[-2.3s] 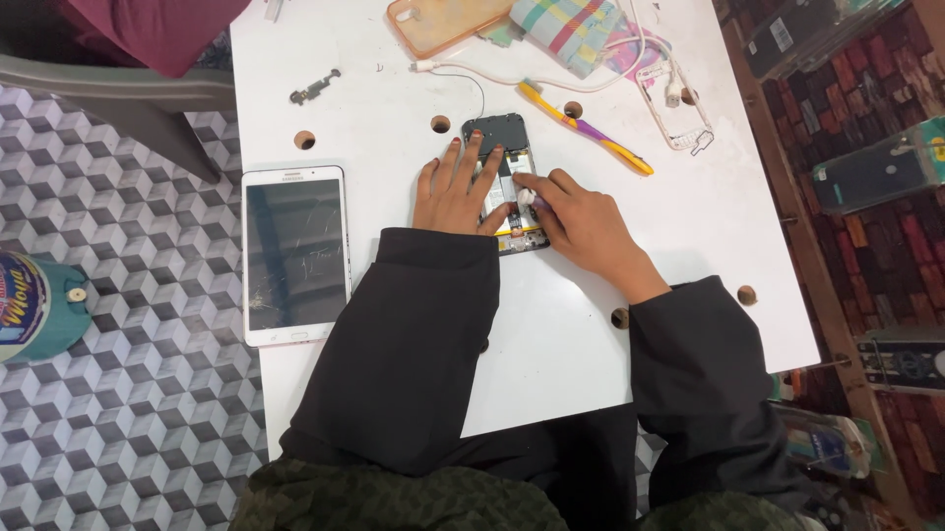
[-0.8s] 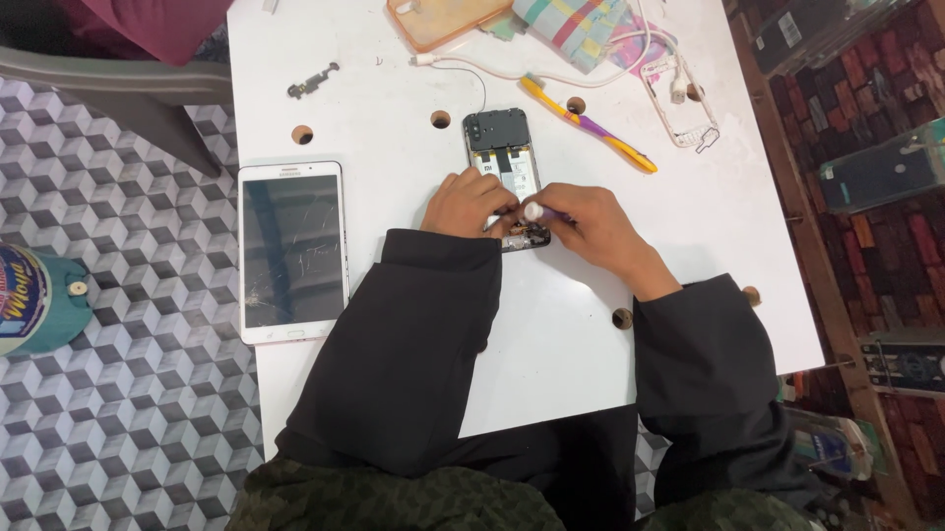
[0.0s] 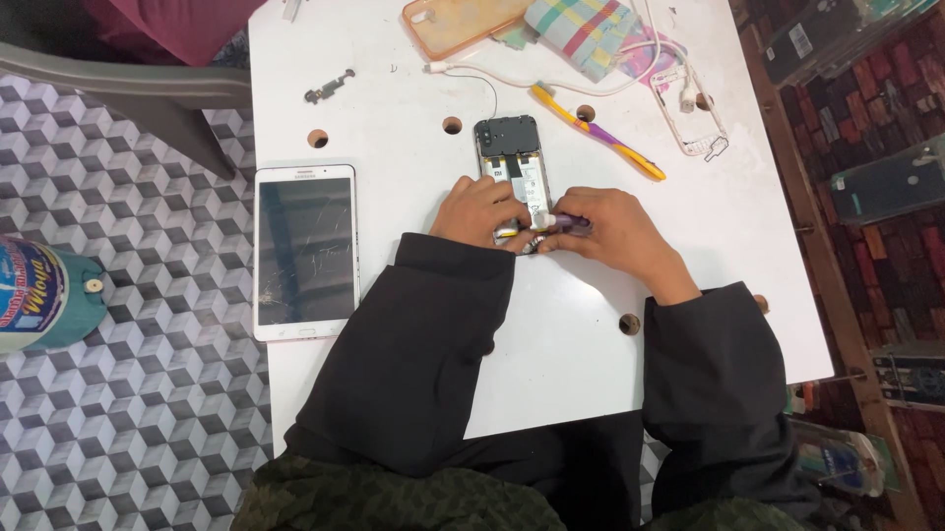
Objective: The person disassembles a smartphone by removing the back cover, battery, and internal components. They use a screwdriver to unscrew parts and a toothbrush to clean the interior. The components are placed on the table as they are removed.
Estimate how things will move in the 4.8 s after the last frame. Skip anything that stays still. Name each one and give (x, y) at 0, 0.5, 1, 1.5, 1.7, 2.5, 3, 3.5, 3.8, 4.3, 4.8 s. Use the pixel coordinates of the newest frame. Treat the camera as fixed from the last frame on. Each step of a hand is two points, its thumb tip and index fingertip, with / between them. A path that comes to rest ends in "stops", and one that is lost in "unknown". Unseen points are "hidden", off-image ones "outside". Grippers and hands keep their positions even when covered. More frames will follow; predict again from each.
purple screwdriver with white cap: (563, 221) (573, 226) (582, 214) (580, 206) (587, 208) (580, 219) (578, 217) (576, 211) (574, 213) (577, 213) (580, 207)
left hand: (528, 239)/(521, 229) (534, 265)/(530, 242) (526, 253)/(535, 234) (526, 243)/(531, 232) (524, 242)/(532, 228) (531, 249)/(533, 230) (536, 250)/(531, 230) (532, 258)/(532, 235) stops
right hand: (545, 250)/(563, 223) (560, 255)/(558, 235) (564, 247)/(565, 234) (558, 236)/(558, 226) (564, 237)/(554, 222) (560, 245)/(561, 231) (557, 246)/(562, 230) (559, 244)/(561, 233) (561, 246)/(559, 235) (565, 244)/(559, 231) (565, 229)/(562, 221)

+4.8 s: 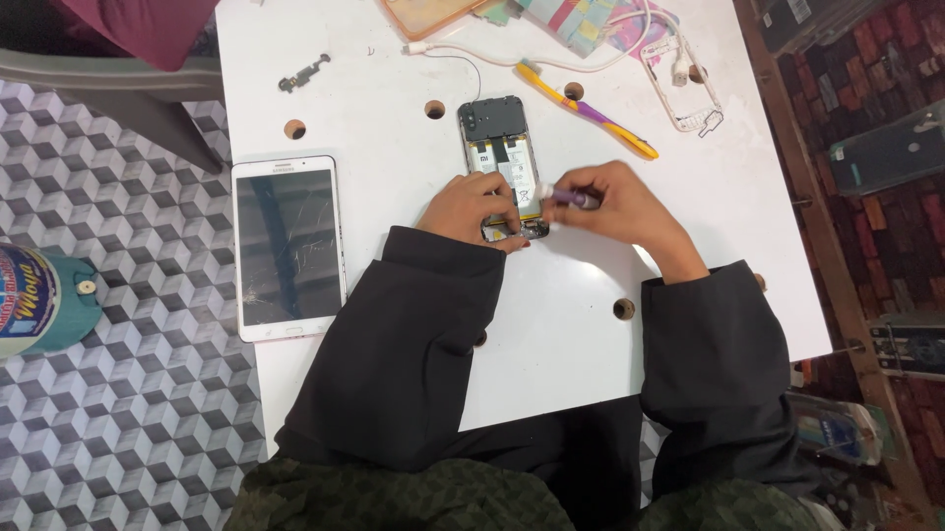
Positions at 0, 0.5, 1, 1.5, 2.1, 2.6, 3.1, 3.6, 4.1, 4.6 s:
purple screwdriver with white cap: (570, 196) (588, 176) (574, 195) (582, 190) (575, 196) (555, 195) (556, 197) (554, 190) (551, 194) (578, 168)
left hand: (521, 251)/(508, 235) (522, 244)/(515, 232) (529, 244)/(515, 237) (529, 242)/(514, 236) (529, 245)/(518, 233) (532, 253)/(518, 232) (530, 255)/(517, 233) (529, 249)/(525, 224) (531, 248)/(526, 227) (530, 249)/(534, 227)
right hand: (555, 219)/(552, 211) (571, 180)/(568, 188) (549, 205)/(552, 207) (561, 198)/(556, 204) (557, 203)/(561, 203) (545, 226)/(557, 214) (546, 221)/(559, 214) (547, 220)/(556, 212) (546, 221)/(544, 213) (564, 209)/(586, 196)

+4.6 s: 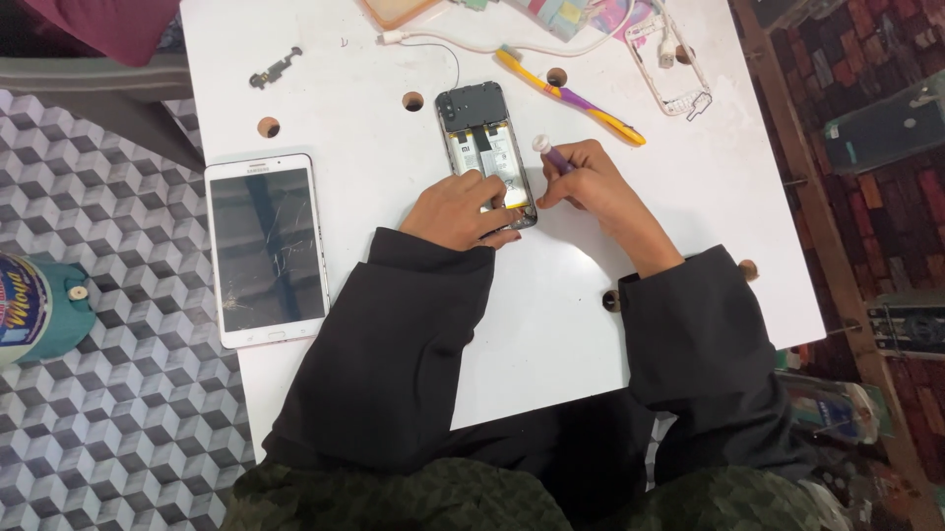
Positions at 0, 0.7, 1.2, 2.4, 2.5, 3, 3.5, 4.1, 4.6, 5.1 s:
purple screwdriver with white cap: (557, 158) (552, 165) (541, 180) (536, 186) (534, 187) (530, 186) (536, 177) (567, 144) stops
left hand: (511, 244)/(514, 221) (511, 244)/(501, 219) (512, 243)/(492, 224) (511, 242)/(487, 233) (509, 242)/(485, 232) (509, 235)/(488, 222) (510, 236)/(505, 217) stops
right hand: (545, 201)/(567, 187) (537, 200)/(550, 195) (527, 209)/(538, 206) (527, 212)/(532, 203) (525, 211)/(532, 204) (524, 211)/(531, 202) (528, 208)/(540, 207) (540, 180)/(558, 173) (537, 182)/(550, 176) (534, 183)/(553, 179)

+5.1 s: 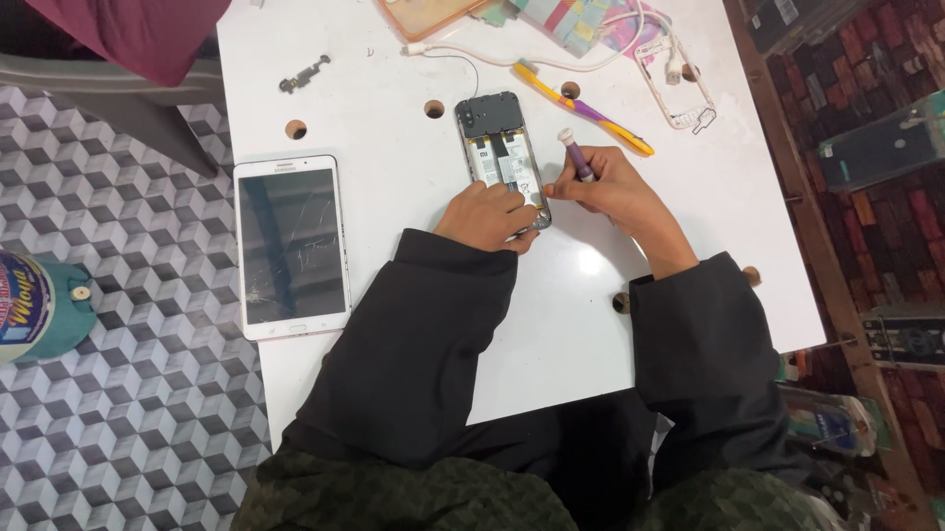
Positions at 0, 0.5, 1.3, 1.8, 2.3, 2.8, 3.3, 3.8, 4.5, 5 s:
purple screwdriver with white cap: (577, 158) (574, 163) (564, 166) (623, 141) (639, 142) (753, 96) (645, 179) (602, 191) stops
yellow and purple toothbrush: (585, 109) (585, 109) (585, 109) (585, 109) (585, 117) (549, 133) stops
left hand: (530, 234)/(524, 228) (533, 222)/(514, 232) (585, 319)/(588, 317) (647, 477)/(603, 479) (634, 466)/(603, 464) (618, 458)/(597, 454) (563, 286)/(577, 270) (530, 240)/(522, 220) (533, 248)/(520, 234) (529, 217)/(516, 215)
right hand: (550, 191)/(568, 188) (548, 196)/(563, 195) (538, 183)/(556, 181) (595, 136)/(612, 135) (624, 149)/(630, 147) (731, 88)/(737, 95) (622, 150)/(616, 144) (562, 184)/(579, 200) (585, 189)/(571, 199) (569, 183)/(554, 185)

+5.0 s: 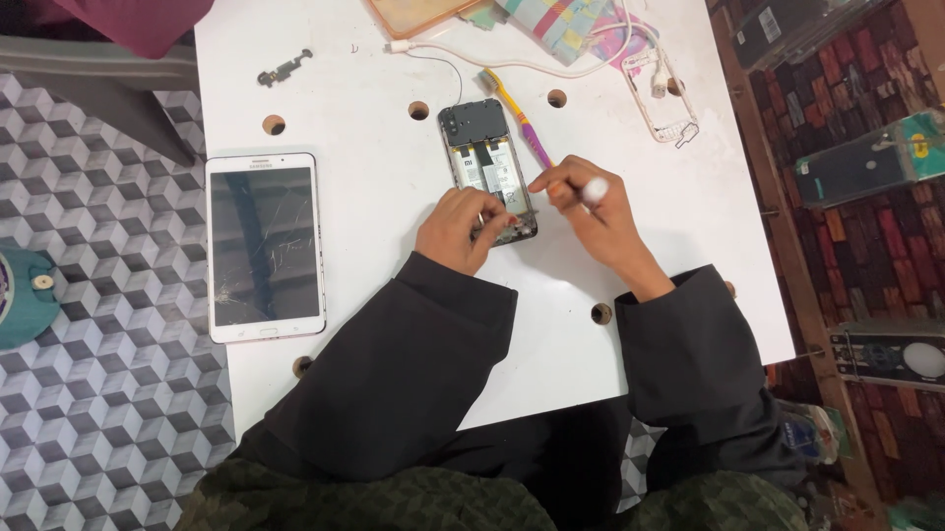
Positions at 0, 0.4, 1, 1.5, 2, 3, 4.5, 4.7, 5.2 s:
opened smartphone: (487, 171) (490, 169) (478, 195) (454, 196) (448, 216) (477, 241) stops
purple screwdriver with white cap: (582, 196) (597, 187) (626, 174) (636, 160) (660, 198) (574, 185) (556, 188) (563, 210) (572, 198)
small dark circuit board: (521, 226) (550, 212) (596, 191) (596, 191) (596, 191) hidden hidden hidden hidden
left hand: (509, 221)/(496, 219) (519, 240)/(520, 216) (509, 242)/(490, 246) (438, 196)/(447, 164) (460, 230)/(473, 207) (535, 284)/(508, 213) (522, 284)/(512, 214) stops
right hand: (551, 188)/(536, 189) (579, 182)/(572, 158) (628, 173)/(610, 143) (633, 160)/(620, 130) (632, 173)/(639, 164) (544, 200)/(551, 172) (551, 205)/(574, 157) (552, 228)/(582, 201) (560, 211)/(587, 186)

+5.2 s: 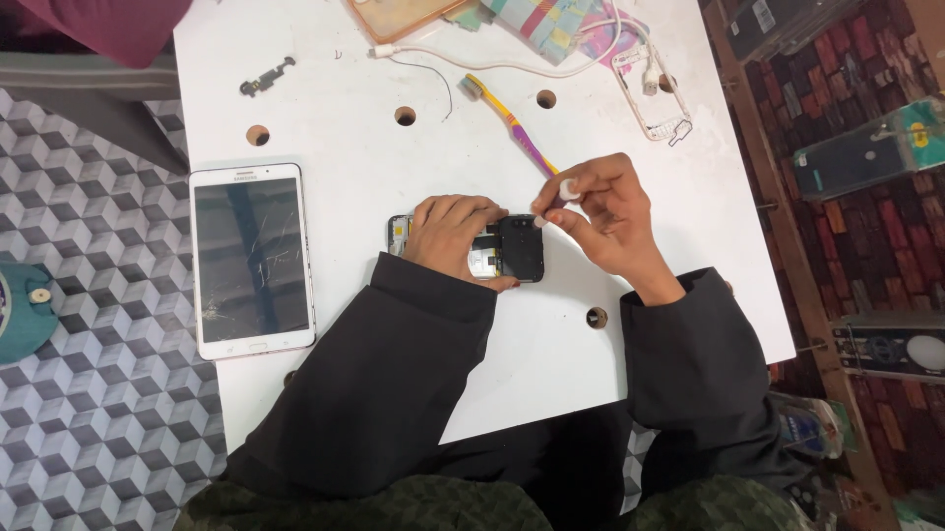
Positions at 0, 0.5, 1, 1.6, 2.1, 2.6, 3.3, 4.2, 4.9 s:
purple screwdriver with white cap: (560, 199) (561, 203) (573, 185) (556, 214) (548, 210) (573, 181) (558, 189) stops
right hand: (549, 212)/(575, 186) (543, 219)/(574, 184) (578, 188)/(596, 156) (544, 247)/(520, 200) (542, 236)/(519, 199) (569, 184)/(586, 147) (546, 197)/(573, 161) (543, 203)/(575, 170) (545, 202)/(573, 171)

